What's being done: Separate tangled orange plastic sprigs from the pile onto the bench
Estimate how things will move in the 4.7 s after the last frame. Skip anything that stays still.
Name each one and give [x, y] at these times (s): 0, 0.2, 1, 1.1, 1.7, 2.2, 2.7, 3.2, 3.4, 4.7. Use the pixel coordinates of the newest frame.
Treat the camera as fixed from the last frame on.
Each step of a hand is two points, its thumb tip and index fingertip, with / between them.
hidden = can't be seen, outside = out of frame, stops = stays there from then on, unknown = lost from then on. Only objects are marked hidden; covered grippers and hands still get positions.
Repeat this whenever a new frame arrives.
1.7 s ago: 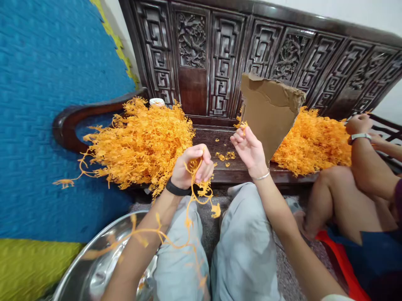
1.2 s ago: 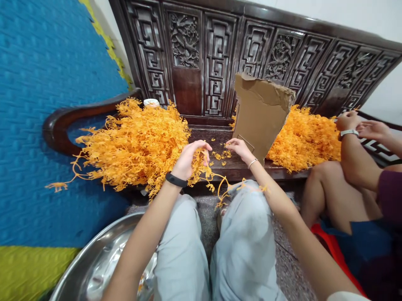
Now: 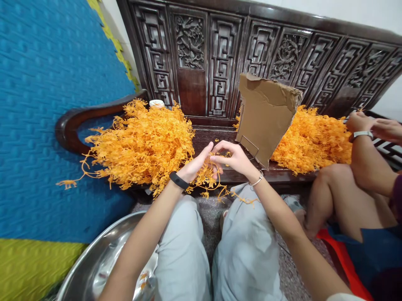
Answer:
orange plastic branching sprig: [207, 178] [207, 177] [202, 184] [204, 184] [204, 182] [200, 183] [202, 184] [207, 189] [207, 191] [215, 173]
left hand: [213, 143]/[223, 166] [217, 144]/[224, 163] [222, 152]/[224, 165] [223, 154]/[225, 164] [221, 149]/[219, 173] [221, 153]/[214, 180] [222, 153]/[219, 175] [226, 167]/[217, 187] [224, 166]/[215, 187] [210, 147]/[223, 154]
right hand: [211, 158]/[214, 156] [216, 152]/[220, 151] [225, 143]/[224, 143] [225, 145]/[219, 141] [218, 156]/[221, 160] [218, 158]/[226, 165] [220, 162]/[223, 164] [224, 165]/[228, 172] [225, 162]/[227, 169] [227, 153]/[229, 153]

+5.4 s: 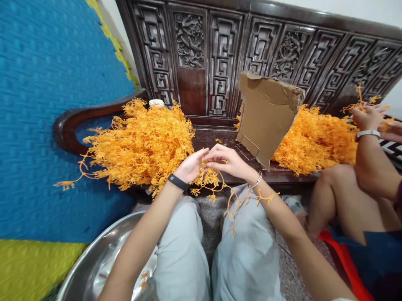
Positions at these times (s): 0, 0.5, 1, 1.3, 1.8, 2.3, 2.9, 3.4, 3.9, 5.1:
orange plastic branching sprig: [209, 179] [211, 177] [201, 179] [199, 184] [209, 159] [201, 163] [201, 166] [200, 170] [210, 179] [191, 181]
left hand: [209, 150]/[212, 155] [207, 140]/[221, 151] [218, 152]/[216, 158] [220, 155]/[220, 160] [214, 150]/[216, 154] [220, 154]/[221, 158] unknown
right hand: [209, 164]/[204, 161] [211, 159]/[217, 157] [219, 149]/[224, 148] [219, 150]/[226, 145] [192, 201]/[188, 206] [163, 175]/[152, 186] [161, 177]/[162, 164] outside [220, 144]/[214, 155] [203, 154]/[208, 159]

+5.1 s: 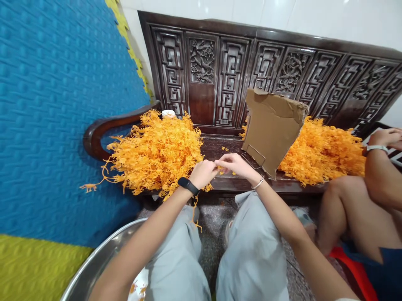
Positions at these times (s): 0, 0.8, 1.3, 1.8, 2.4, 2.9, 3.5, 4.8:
orange plastic branching sprig: [202, 186] [212, 185] [207, 187] [208, 186] [213, 183] [209, 178] [208, 180] [214, 177]
small orange plastic piece: hidden hidden hidden hidden [231, 156] [241, 145] hidden hidden
left hand: [218, 168]/[215, 172] [233, 160]/[231, 165] [227, 166]/[227, 164] [233, 166]/[224, 174] [231, 159]/[222, 170] [218, 149]/[219, 156] [224, 155]/[226, 154] [220, 152]/[224, 150]
right hand: [215, 162]/[218, 166] [231, 156]/[234, 158] [228, 160]/[230, 162] [229, 163]/[231, 165] [232, 158]/[233, 160] [242, 147]/[244, 143] [236, 157]/[236, 150] [227, 161]/[227, 162]

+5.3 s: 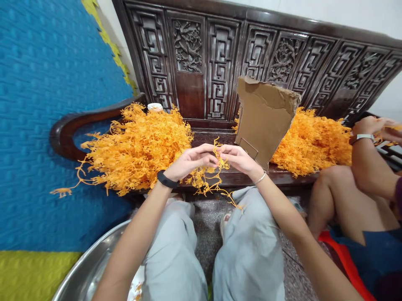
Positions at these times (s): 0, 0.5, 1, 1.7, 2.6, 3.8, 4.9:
orange plastic branching sprig: [204, 177] [204, 178] [200, 179] [194, 184] [197, 180] [200, 176] [212, 173]
left hand: [213, 159]/[219, 152] [217, 156]/[211, 158] [213, 147]/[208, 157] [217, 160]/[210, 166] [218, 156]/[211, 165] [201, 140]/[209, 142] [217, 156]/[212, 145]
right hand: [220, 157]/[217, 155] [227, 147]/[222, 154] [216, 155]/[218, 155] [216, 155]/[216, 156] [218, 156]/[219, 163] [234, 146]/[232, 143] [217, 158]/[215, 156]

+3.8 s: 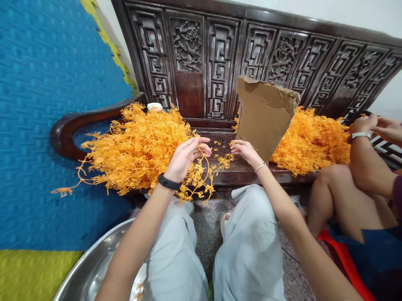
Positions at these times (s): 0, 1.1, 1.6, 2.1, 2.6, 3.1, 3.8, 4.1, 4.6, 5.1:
orange plastic branching sprig: [200, 175] [212, 172] [217, 176] [210, 167] [205, 171] [210, 177] [218, 187] [208, 171] [205, 171] [202, 165]
small orange plastic piece: hidden hidden hidden hidden hidden hidden [228, 159] [223, 141] [229, 143] hidden
left hand: [200, 139]/[209, 141] [216, 155]/[211, 144] [222, 160]/[216, 160] [221, 158]/[215, 161] [215, 158]/[211, 161] [218, 159]/[215, 164] [212, 167]/[213, 174] [204, 146]/[205, 151] [201, 150]/[204, 145] [194, 144]/[196, 134]
right hand: [234, 145]/[232, 142] [217, 157]/[214, 156] [219, 153]/[218, 154] [215, 157]/[218, 155] [216, 157]/[216, 158] [221, 157]/[220, 161] [229, 155]/[225, 159] [226, 140]/[223, 138] [227, 142]/[229, 144] [227, 142]/[225, 143]

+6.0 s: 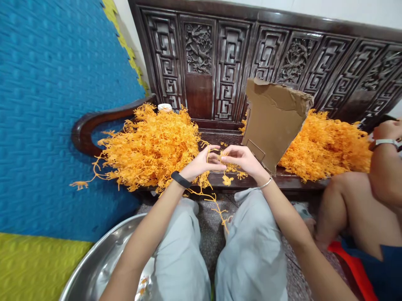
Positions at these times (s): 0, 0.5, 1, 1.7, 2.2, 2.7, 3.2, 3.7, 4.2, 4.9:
orange plastic branching sprig: [207, 176] [211, 168] [213, 164] [216, 168] [209, 175] [210, 175] [201, 176] [211, 169] stops
small orange plastic piece: hidden hidden hidden hidden hidden [221, 150] [229, 151] [233, 141] hidden hidden
left hand: [225, 167]/[221, 148] [222, 160]/[221, 162] [222, 156]/[221, 158] [223, 152]/[220, 156] [221, 149]/[212, 159] [215, 145]/[206, 157] [202, 137]/[196, 159] [207, 133]/[209, 149] [209, 137]/[210, 149] [221, 153]/[212, 155]
right hand: [222, 159]/[223, 158] [221, 157]/[223, 157] [223, 153]/[226, 153] [224, 151]/[226, 152] [222, 157]/[221, 158] [221, 156]/[222, 156] [228, 158]/[230, 157] [234, 143]/[235, 140] [239, 144]/[241, 143] [220, 164]/[220, 160]

